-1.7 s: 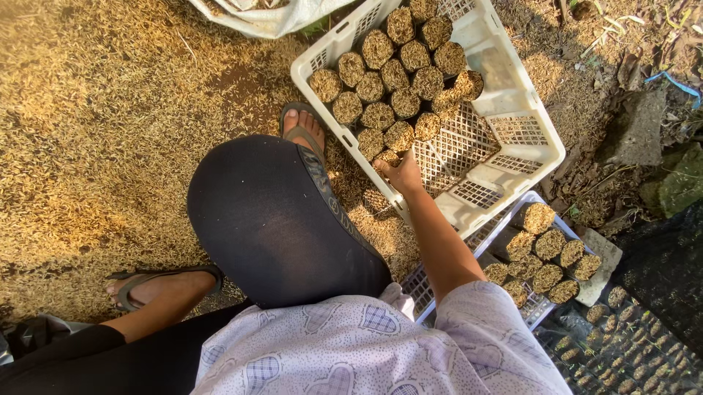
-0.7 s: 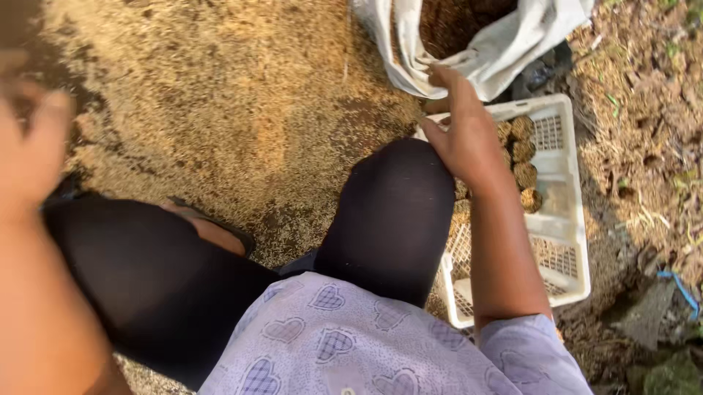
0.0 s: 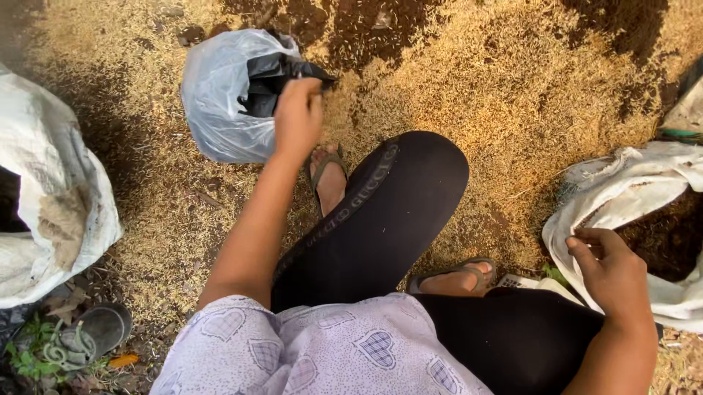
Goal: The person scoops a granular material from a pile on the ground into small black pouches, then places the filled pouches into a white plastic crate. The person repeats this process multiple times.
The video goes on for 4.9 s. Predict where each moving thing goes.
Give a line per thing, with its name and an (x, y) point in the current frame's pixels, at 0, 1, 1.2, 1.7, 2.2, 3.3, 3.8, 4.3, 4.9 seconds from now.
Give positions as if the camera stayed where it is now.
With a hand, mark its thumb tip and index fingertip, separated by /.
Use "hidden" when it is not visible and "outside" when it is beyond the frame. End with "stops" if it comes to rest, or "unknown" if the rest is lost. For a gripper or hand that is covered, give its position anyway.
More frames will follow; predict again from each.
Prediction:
small black plastic pouch: (310, 75) (562, 180) (556, 208) (618, 194) (621, 180) (627, 188) (565, 193) (609, 182) (630, 197)
left hand: (320, 94)/(320, 81) (562, 140)/(574, 118) (578, 177)/(597, 144) (589, 211)/(614, 175) (586, 163)/(594, 157) (595, 155)/(598, 151) (569, 160)/(577, 153) (572, 166)/(589, 153) (618, 199)/(623, 187)
right hand: (569, 237)/(583, 229) (624, 174)/(609, 152) (608, 190)/(591, 172) (645, 192)/(654, 194) (631, 206)/(656, 197) (565, 214)/(594, 189) (512, 218)/(543, 191) (612, 197)/(581, 189) (585, 201)/(603, 177)

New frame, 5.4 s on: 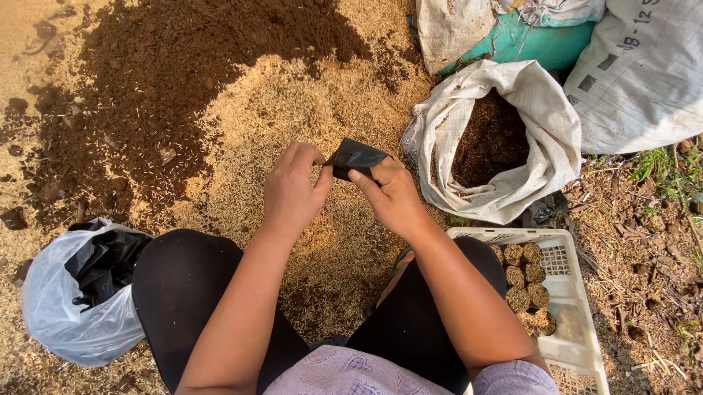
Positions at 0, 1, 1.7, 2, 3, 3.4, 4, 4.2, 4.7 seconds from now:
small black plastic pouch: (357, 160) (358, 162) (354, 164) (353, 166) (353, 164) (354, 159) (353, 168) (351, 173) (311, 230)
left hand: (326, 167)/(319, 162) (324, 163)/(323, 165) (332, 171)/(326, 158) (334, 165)/(326, 166) (322, 159)/(318, 160) (326, 165)/(322, 158) (323, 165)/(325, 167) (322, 161)/(324, 179) (292, 220)/(289, 221)
right hand: (350, 175)/(350, 174) (338, 188)/(337, 166) (338, 185)/(339, 163) (337, 187)/(343, 161) (341, 175)/(350, 188) (342, 173)/(337, 166) (336, 194)/(335, 177) (339, 199)/(336, 178) (317, 240)/(313, 238)

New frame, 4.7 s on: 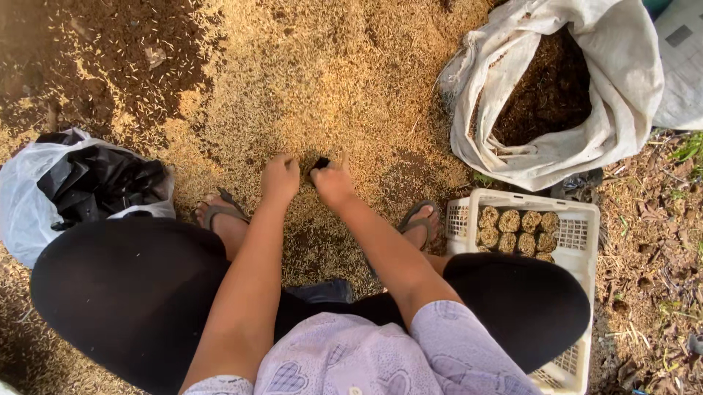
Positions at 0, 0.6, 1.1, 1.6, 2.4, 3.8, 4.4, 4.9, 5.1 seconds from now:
small black plastic pouch: (316, 169) (304, 166) (302, 169) (304, 164) (310, 167) (306, 167) (308, 172) (310, 168) (313, 170)
left hand: (295, 154)/(292, 153) (297, 157)/(294, 154) (292, 170)/(287, 169) (300, 170)/(297, 161) (304, 177)/(303, 161) (296, 175)/(297, 163) (304, 168)/(298, 162) (306, 164)/(307, 163) (304, 162)/(305, 158)
right hand: (322, 183)/(318, 179) (341, 110)/(342, 93) (397, 140)/(406, 133) (350, 143)/(367, 137) (351, 158)/(352, 152) (326, 169)/(317, 161) (315, 175)/(327, 165) (314, 181)/(313, 175) (322, 163)/(323, 159)

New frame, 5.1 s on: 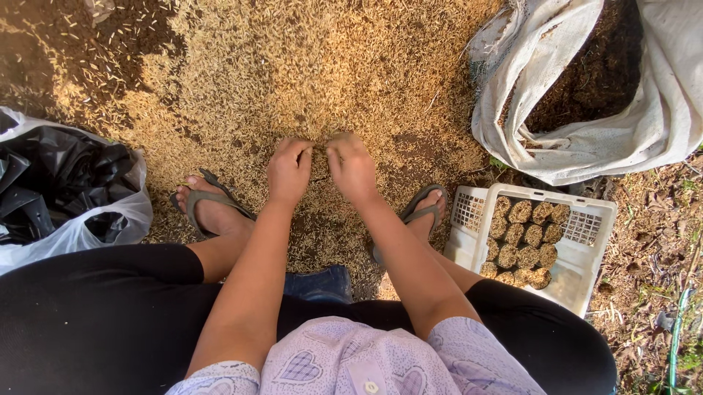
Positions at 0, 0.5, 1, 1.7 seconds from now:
left hand: (309, 149)/(311, 144) (317, 161)/(311, 142) (312, 162)/(311, 142) (305, 146)/(304, 145)
right hand: (329, 148)/(330, 142) (346, 135)/(355, 119) (330, 156)/(325, 144) (320, 167)/(337, 157)

